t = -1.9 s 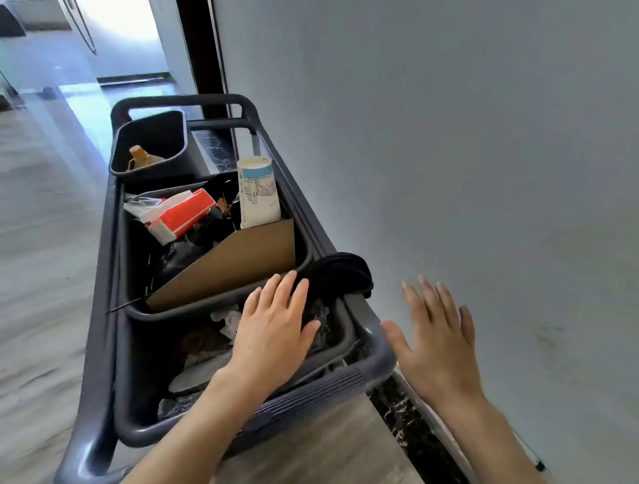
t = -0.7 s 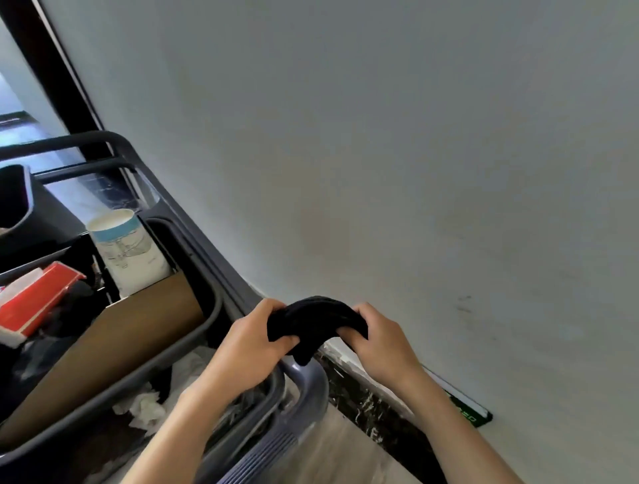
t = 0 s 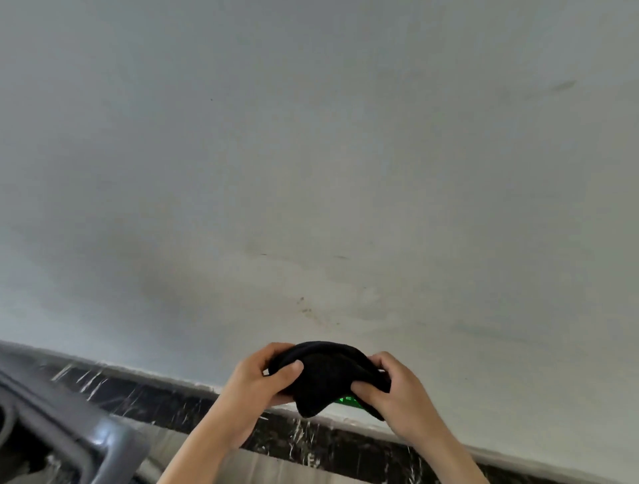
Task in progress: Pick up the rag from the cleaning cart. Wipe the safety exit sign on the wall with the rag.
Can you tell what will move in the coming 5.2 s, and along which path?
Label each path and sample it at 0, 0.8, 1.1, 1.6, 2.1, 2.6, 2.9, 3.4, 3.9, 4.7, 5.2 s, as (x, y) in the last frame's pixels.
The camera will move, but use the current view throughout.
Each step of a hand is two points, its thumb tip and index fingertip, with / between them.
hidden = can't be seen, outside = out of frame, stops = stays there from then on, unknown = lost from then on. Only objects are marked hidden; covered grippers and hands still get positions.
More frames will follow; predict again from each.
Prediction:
black rag: (326, 373) (336, 373) (334, 394) (330, 404) (325, 407) (299, 373) (296, 371) (310, 372) (341, 380) (366, 431) (378, 396)
left hand: (300, 369)/(306, 357) (327, 361)/(326, 356) (326, 382)/(326, 376) (298, 349)/(300, 340) (320, 331)/(321, 316) stops
right hand: (351, 383)/(358, 368) (338, 385)/(343, 366) (334, 398)/(336, 378) (333, 408)/(337, 394) (326, 413)/(330, 397) (301, 385)/(296, 373) (289, 394)/(288, 373) (306, 394)/(305, 379) (339, 402)/(339, 384) (369, 429)/(368, 422) (377, 400)/(383, 389)

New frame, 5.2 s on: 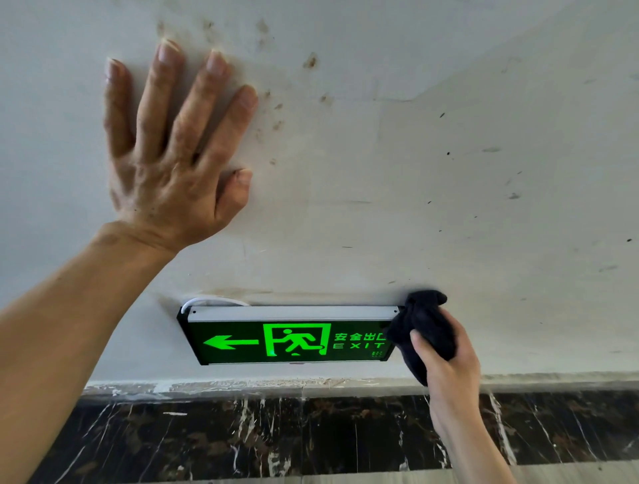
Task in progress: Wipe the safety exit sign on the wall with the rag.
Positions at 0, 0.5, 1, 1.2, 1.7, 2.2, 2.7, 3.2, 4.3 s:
black rag: (421, 327) (407, 344) (385, 388) (374, 395) (305, 382) (217, 390) (330, 418) (385, 340) (183, 380)
right hand: (413, 337)/(429, 309) (401, 347)/(409, 329) (382, 384)/(389, 379) (368, 387)/(378, 377) (310, 374)/(321, 360) (219, 383)/(226, 367) (329, 414)/(350, 399) (356, 339)/(396, 330) (179, 389)/(190, 359)

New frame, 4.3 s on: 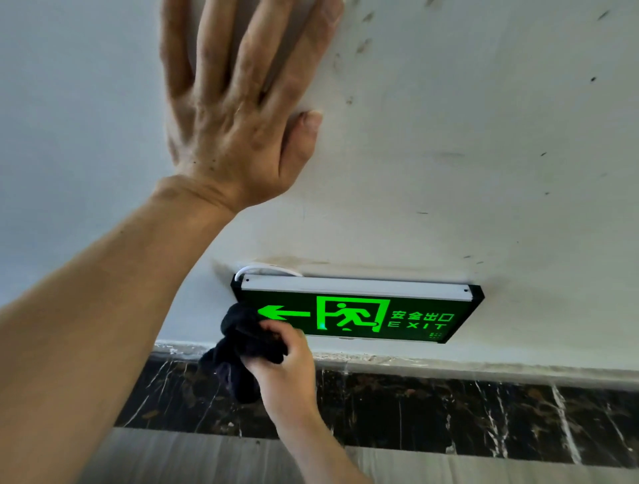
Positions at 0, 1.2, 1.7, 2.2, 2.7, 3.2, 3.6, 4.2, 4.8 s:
black rag: (243, 347) (387, 323) (240, 328) (457, 378) (394, 343) (277, 337) (259, 369) (356, 403) (331, 445)
left hand: (307, 91)/outside (310, 89)/outside (314, 88)/outside (308, 88)/outside (312, 93)/outside (313, 94)/outside (314, 94)/outside (329, 154)/(337, 46) (325, 413)/(333, 365)
right hand: (239, 355)/(249, 327) (366, 328)/(398, 316) (242, 345)/(239, 321) (446, 378)/(470, 367) (372, 345)/(399, 334) (265, 346)/(278, 335) (252, 384)/(265, 368) (360, 403)/(369, 364) (330, 440)/(327, 399)

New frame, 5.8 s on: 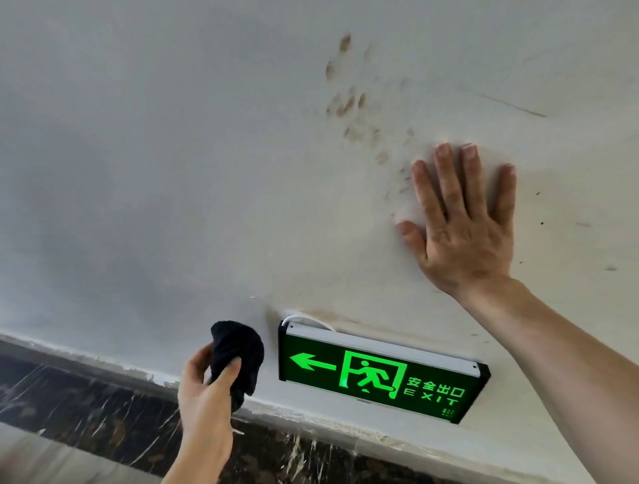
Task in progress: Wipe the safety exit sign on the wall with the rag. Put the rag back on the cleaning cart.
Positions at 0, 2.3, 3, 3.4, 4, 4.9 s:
black rag: (238, 357) (310, 405) (390, 433) (441, 402) hidden hidden
left hand: (237, 360)/(219, 342) (304, 398)/(317, 366) (398, 401)/(404, 383) (432, 478)/(416, 399) unknown
right hand: (405, 214)/(424, 156) (418, 221)/(436, 160) (409, 446)/(404, 391) (479, 386)/(462, 374) unknown

